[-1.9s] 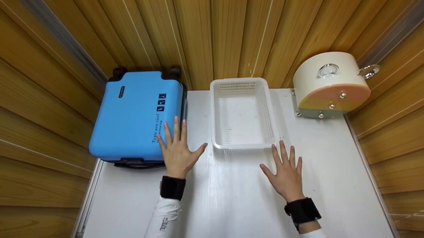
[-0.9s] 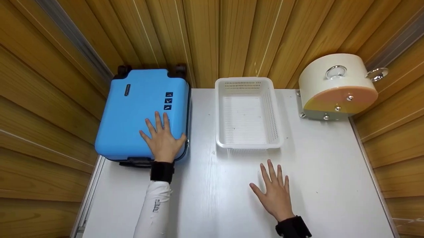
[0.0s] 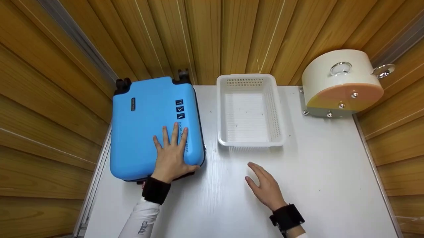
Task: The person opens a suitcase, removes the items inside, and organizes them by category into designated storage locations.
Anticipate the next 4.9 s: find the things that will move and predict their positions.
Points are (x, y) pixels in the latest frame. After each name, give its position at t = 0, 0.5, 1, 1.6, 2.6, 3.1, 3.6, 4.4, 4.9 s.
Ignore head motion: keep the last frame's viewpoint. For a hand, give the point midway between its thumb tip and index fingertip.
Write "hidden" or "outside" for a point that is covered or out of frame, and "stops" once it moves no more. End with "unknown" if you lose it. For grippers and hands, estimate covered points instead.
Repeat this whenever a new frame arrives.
blue hard-shell suitcase: (156, 128) hidden hidden hidden (168, 129) (170, 128) (171, 126) (174, 124) (180, 122)
right hand: (249, 172) (225, 159) (215, 151) (217, 154) (217, 172) (223, 166) (223, 166) (223, 164) (222, 162)

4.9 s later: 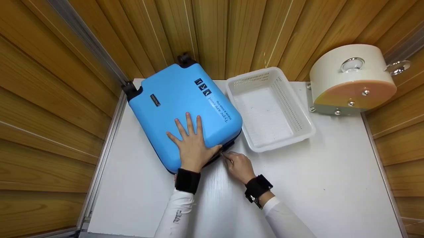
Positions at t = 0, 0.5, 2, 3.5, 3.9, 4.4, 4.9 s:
left hand: (213, 134) (203, 146) (212, 151) (224, 136) (222, 146) (226, 142) (233, 136)
right hand: (226, 158) (228, 157) (225, 165) (229, 158) (229, 158) (233, 161) (235, 164)

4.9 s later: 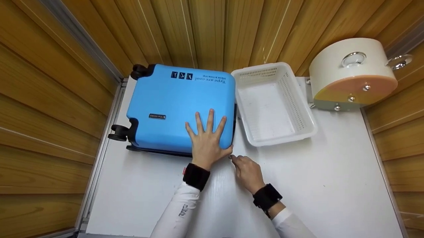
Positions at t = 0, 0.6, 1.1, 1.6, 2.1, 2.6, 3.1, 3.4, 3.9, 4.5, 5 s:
right hand: (235, 162) (228, 165) (228, 167) (230, 170) (240, 143) (219, 141) (220, 142) (220, 142) (220, 142) (220, 142) (228, 132)

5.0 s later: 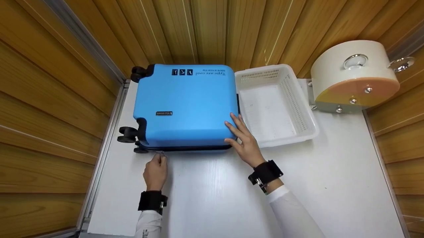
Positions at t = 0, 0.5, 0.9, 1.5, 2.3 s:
left hand: (165, 162) (173, 161) (157, 160) (156, 165) (169, 181)
right hand: (229, 133) (234, 131) (234, 133) (239, 126) (223, 139)

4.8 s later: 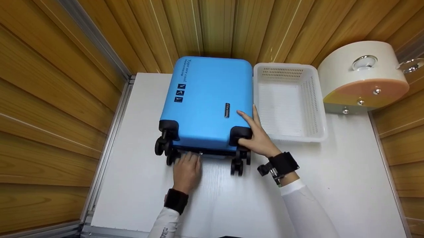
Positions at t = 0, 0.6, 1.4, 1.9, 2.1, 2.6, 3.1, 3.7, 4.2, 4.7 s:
blue hard-shell suitcase: (208, 107) (210, 108) (210, 107) (210, 107) (210, 107) (210, 107) (210, 108) (206, 102) (201, 99) (196, 101)
left hand: (201, 162) (176, 158) (167, 136) (160, 125) (171, 123) (219, 148) (219, 148) (212, 140) (199, 135) (177, 130)
right hand: (241, 128) (245, 129) (249, 128) (250, 129) (251, 130) (253, 131) (253, 132) (256, 124) (241, 153) (236, 159)

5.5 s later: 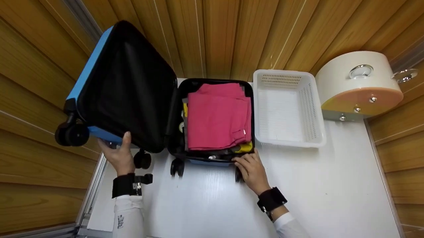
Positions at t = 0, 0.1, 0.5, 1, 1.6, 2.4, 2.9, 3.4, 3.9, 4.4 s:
white plastic basket: (288, 108) (288, 108) (288, 108) (288, 108) (288, 108) (289, 109) (290, 116) (290, 129) stops
left hand: (116, 133) (112, 136) (111, 143) (123, 149) (140, 152) (231, 148) (231, 149) unknown
right hand: (238, 164) (238, 164) (238, 164) (237, 164) (237, 164) (274, 144) (274, 152) (275, 167) (277, 157) (255, 133)

